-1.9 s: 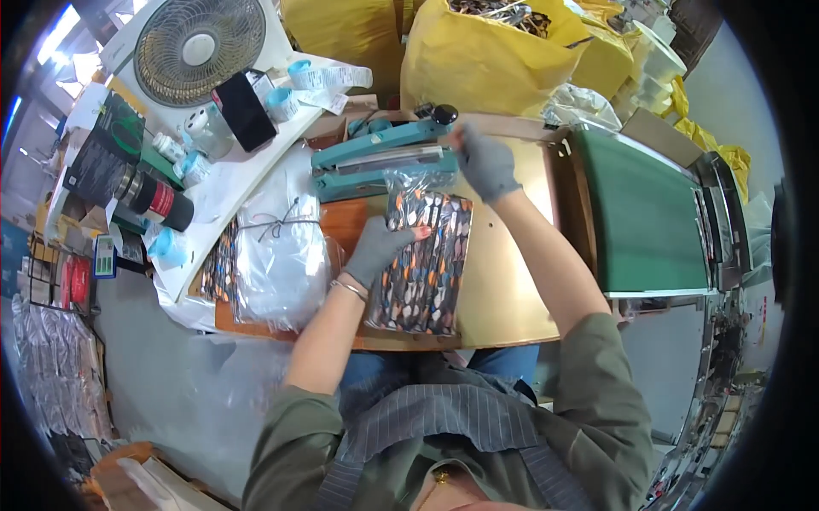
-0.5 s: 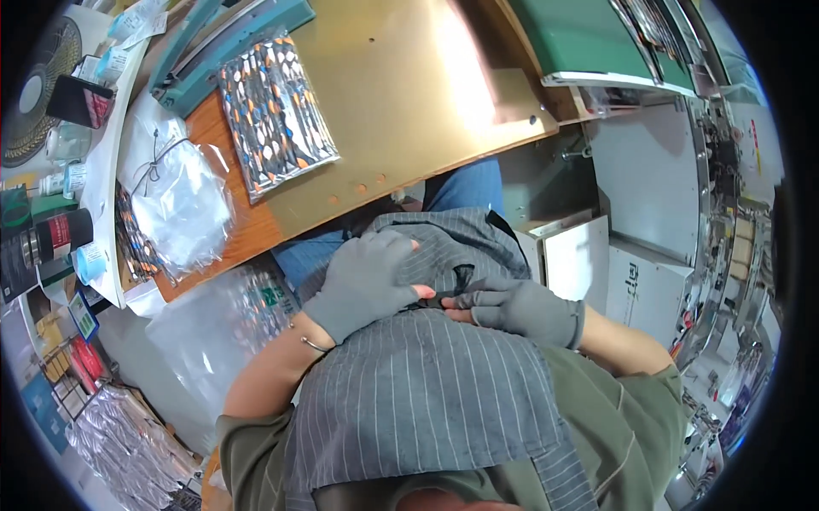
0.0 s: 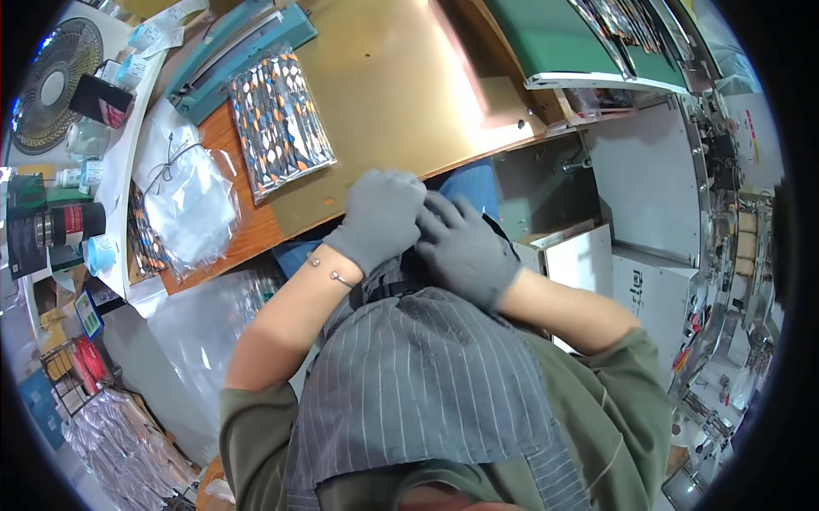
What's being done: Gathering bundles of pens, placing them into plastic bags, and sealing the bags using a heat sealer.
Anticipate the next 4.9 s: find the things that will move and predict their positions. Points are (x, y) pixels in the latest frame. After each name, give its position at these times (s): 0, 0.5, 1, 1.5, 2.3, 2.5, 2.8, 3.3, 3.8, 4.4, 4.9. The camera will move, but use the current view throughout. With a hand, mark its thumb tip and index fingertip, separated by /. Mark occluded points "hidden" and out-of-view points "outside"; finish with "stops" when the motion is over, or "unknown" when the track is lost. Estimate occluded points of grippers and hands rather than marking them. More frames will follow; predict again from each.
white tissue: hidden (418, 201) (341, 100) (313, 115) (328, 109) (320, 129) (328, 119) (344, 178) (344, 206) (282, 163) (421, 228)
torn piece of white tissue: hidden hidden hidden hidden hidden hidden hidden hidden hidden (395, 183) (445, 260)
left hand: (414, 217)/(412, 203) (377, 207)/(385, 200) (306, 137)/(303, 141) (254, 133)/(241, 102) (260, 150)/(261, 106) (274, 134)/(301, 97) (272, 141)/(288, 136) (264, 165)/(262, 110) (313, 162)/(331, 151) (238, 165)/(253, 154) (420, 231)/(407, 226)
right hand: (424, 256)/(418, 241) (442, 201)/(435, 205) (413, 42)/(387, 62) (337, 92)/(321, 100) (377, 33)/(395, 83) (353, 73)/(369, 109) (362, 104)/(364, 62) (386, 153)/(374, 121) (367, 166)/(355, 141) (408, 183)/(403, 168) (439, 301)/(431, 286)

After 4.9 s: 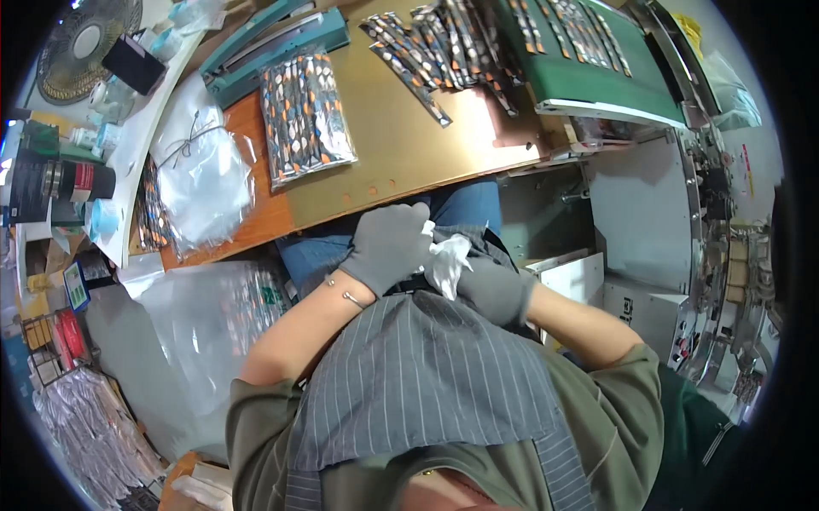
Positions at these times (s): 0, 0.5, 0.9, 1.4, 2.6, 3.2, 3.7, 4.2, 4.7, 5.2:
white tissue: (429, 231) (415, 237) (390, 137) outside (528, 480) (425, 272) outside (322, 53) hidden hidden
torn piece of white tissue: (448, 264) (423, 271) (430, 258) (430, 258) (430, 258) (430, 258) hidden hidden hidden hidden
bundle of patterned pens: (442, 49) (442, 49) (442, 49) (442, 49) (442, 49) (442, 49) (422, 58) (438, 62) (425, 65) (434, 53)
left hand: (427, 235)/(415, 229) (414, 231)/(402, 228) (354, 97)/(365, 98) (230, 444)/(279, 435) outside (219, 509)/(483, 356) outside (298, 15)/(452, 73) (424, 232)/(421, 224) (407, 20)/(406, 15)
right hand: (441, 300)/(434, 287) (440, 287)/(437, 273) (408, 167)/(416, 131) (599, 510)/outside (680, 247)/(656, 191) (428, 33)/(433, 41) (448, 32)/(483, 26) (465, 38)/(497, 23) (445, 38)/(476, 32) (445, 38)/(482, 36)

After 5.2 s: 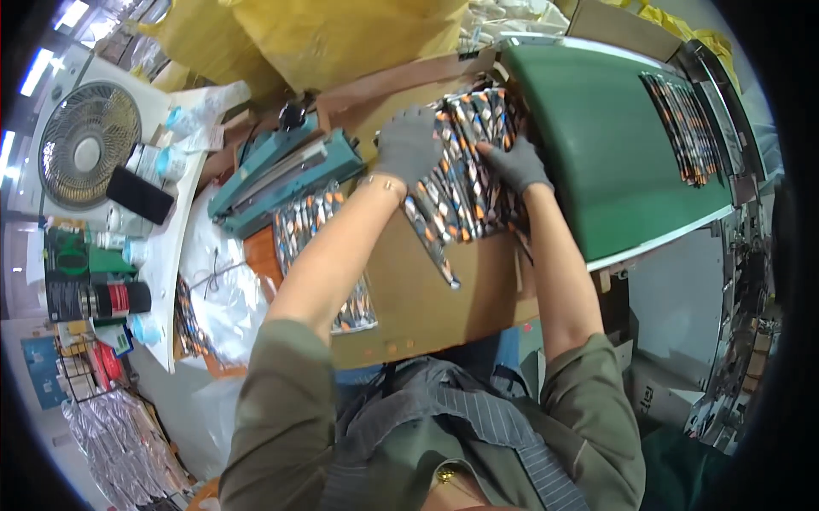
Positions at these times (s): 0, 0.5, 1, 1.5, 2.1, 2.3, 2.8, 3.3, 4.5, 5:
bundle of patterned pens: (467, 169) (448, 173) (379, 258) (329, 425) (347, 423) (335, 425) (390, 432) (371, 408) (339, 421) (314, 290)
clear plastic bag: hidden hidden hidden hidden (247, 313) (269, 340) (349, 318) (386, 333) (379, 315) (331, 260)
left hand: (433, 127)/(432, 119) (416, 200)/(394, 201) (413, 278)/(369, 215) (406, 384)/(414, 327) (249, 307)/(257, 301) (280, 352)/(289, 343) (367, 378)/(360, 380) (337, 290)/(332, 273) (310, 283)/(334, 262) (332, 250)/(320, 225)
right hand: (480, 144)/(524, 127) (468, 157)/(507, 137) (404, 262)/(398, 207) (353, 373)/(354, 255) (331, 324)/(319, 312) (304, 333)/(295, 318) (392, 324)/(373, 323) (447, 324)/(446, 327) (503, 247)/(534, 215) (319, 143)/(340, 129)

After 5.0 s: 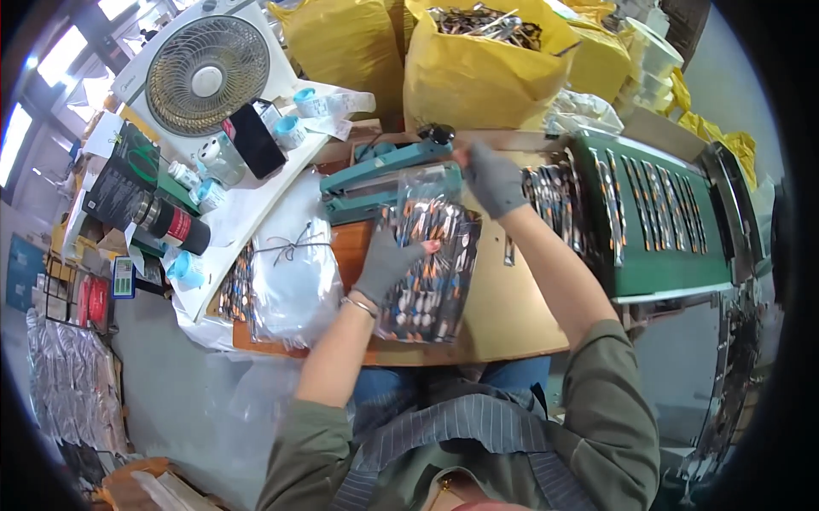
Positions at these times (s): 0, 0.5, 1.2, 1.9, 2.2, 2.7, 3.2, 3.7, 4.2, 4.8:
bundle of patterned pens: (422, 268) (392, 254) (389, 257) (365, 315) (359, 341) (365, 300) (370, 268) (422, 265) stops
clear plastic bag: (422, 258) (391, 250) (390, 249) (366, 312) (359, 340) (366, 298) (371, 265) (422, 263) (419, 268) (419, 268)
bundle of patterned pens: (553, 204) (553, 204) (553, 204) (553, 204) (553, 204) (553, 204) (553, 204) (544, 217) (514, 221) (494, 349)
left hand: (431, 248)/(418, 228) (392, 214)/(390, 213) (391, 236)/(388, 233) (356, 289)/(356, 295) (358, 309)/(356, 301) (359, 273)/(349, 285) (350, 256)/(348, 270) (460, 280)/(443, 261) (509, 200)/(506, 213) (497, 340)/(500, 312)
right hand: (453, 161)/(467, 157) (434, 147)/(440, 148) (471, 186)/(481, 173) (457, 231)/(463, 219) (459, 225)/(464, 216) (465, 234)/(474, 219) (461, 203)/(474, 184) (548, 195)/(576, 190) (518, 205)/(505, 208) (495, 313)/(515, 242)

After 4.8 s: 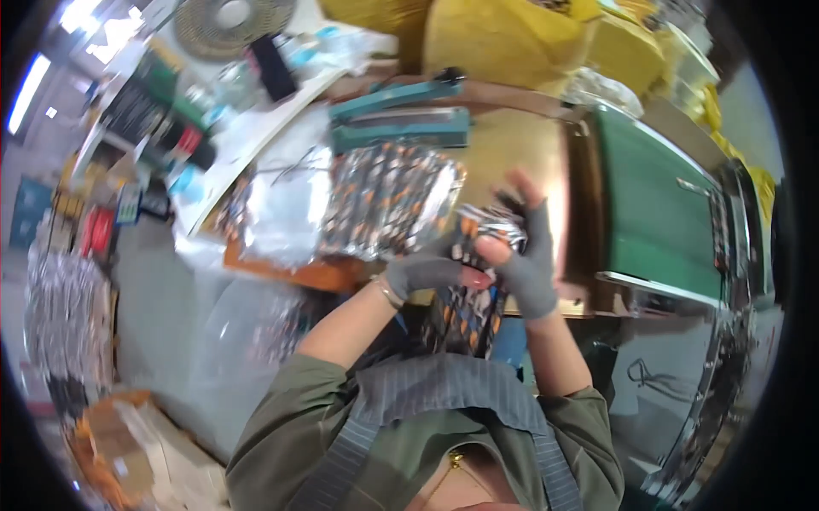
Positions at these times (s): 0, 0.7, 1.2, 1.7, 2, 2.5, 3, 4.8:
bundle of patterned pens: (409, 202) (409, 202) (409, 202) (409, 202) (409, 202) (409, 202) hidden (437, 205)
clear plastic bag: (409, 199) (409, 199) (409, 199) (409, 199) (409, 199) (409, 199) hidden (436, 199)
bundle of patterned pens: (476, 281) (435, 327) (450, 337) (467, 318) (539, 239) (544, 248) (471, 219) (255, 319)
clear plastic bag: hidden (297, 203) (410, 225) (460, 291) (520, 217) (540, 228) (479, 205) (265, 302)
left hand: (483, 279)/(492, 255) (296, 177)/(308, 184) (406, 176)/(411, 197) (444, 320)/(428, 318) (487, 185)/(470, 176) (509, 175)/(515, 163) (470, 153)/(465, 101) (258, 286)/(254, 274)
right hand: (483, 242)/(515, 179) (441, 251)/(420, 225) (445, 242)/(426, 230) (455, 315)/(470, 299) (555, 240)/(569, 229) (605, 227)/(602, 224) (529, 162)/(530, 182) (455, 200)/(446, 183)

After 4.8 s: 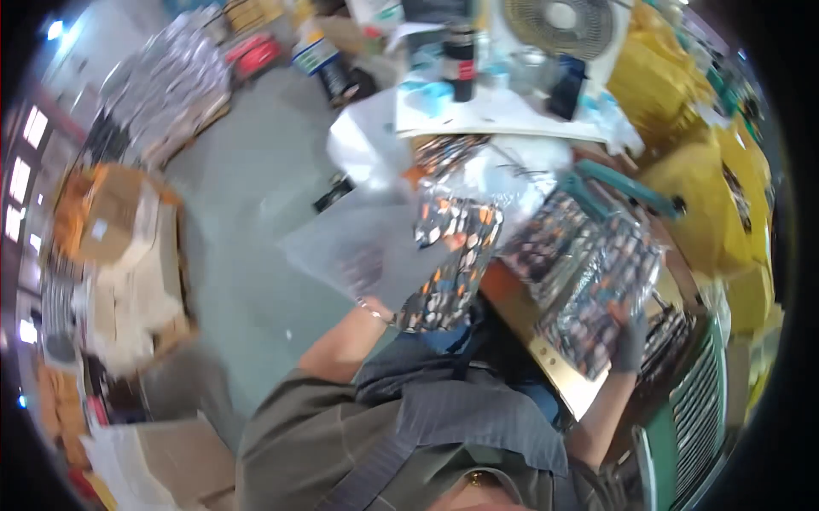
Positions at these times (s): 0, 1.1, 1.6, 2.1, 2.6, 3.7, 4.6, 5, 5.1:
bundle of patterned pens: (599, 294) (359, 226) hidden hidden hidden hidden hidden hidden hidden
clear plastic bag: (601, 289) (359, 226) hidden hidden hidden hidden hidden hidden hidden
bundle of patterned pens: (665, 339) (665, 339) (665, 339) (656, 345) (642, 343) (581, 359) (550, 357) (546, 385) (554, 377)
clear plastic bag: hidden hidden hidden hidden hidden hidden (560, 266) (613, 289) (622, 305)
large translucent plastic sack: (352, 243) (349, 246) (372, 231) stops
left hand: (466, 237)/(460, 223) (272, 234)/(274, 230) (562, 248)/(567, 239) (648, 319)/(647, 299) (659, 324)/(642, 318) (587, 342)/(592, 348) (539, 234)/(541, 254) (589, 350)/(587, 329) (581, 327)/(562, 319)
right hand: (616, 302)/(614, 284) (395, 223)/(393, 196) (709, 381)/(715, 391) (697, 402)/(704, 408) (661, 330)/(656, 350) (618, 311)/(601, 296) (583, 302)/(577, 288) (608, 306)/(597, 286) (613, 316)/(595, 298)

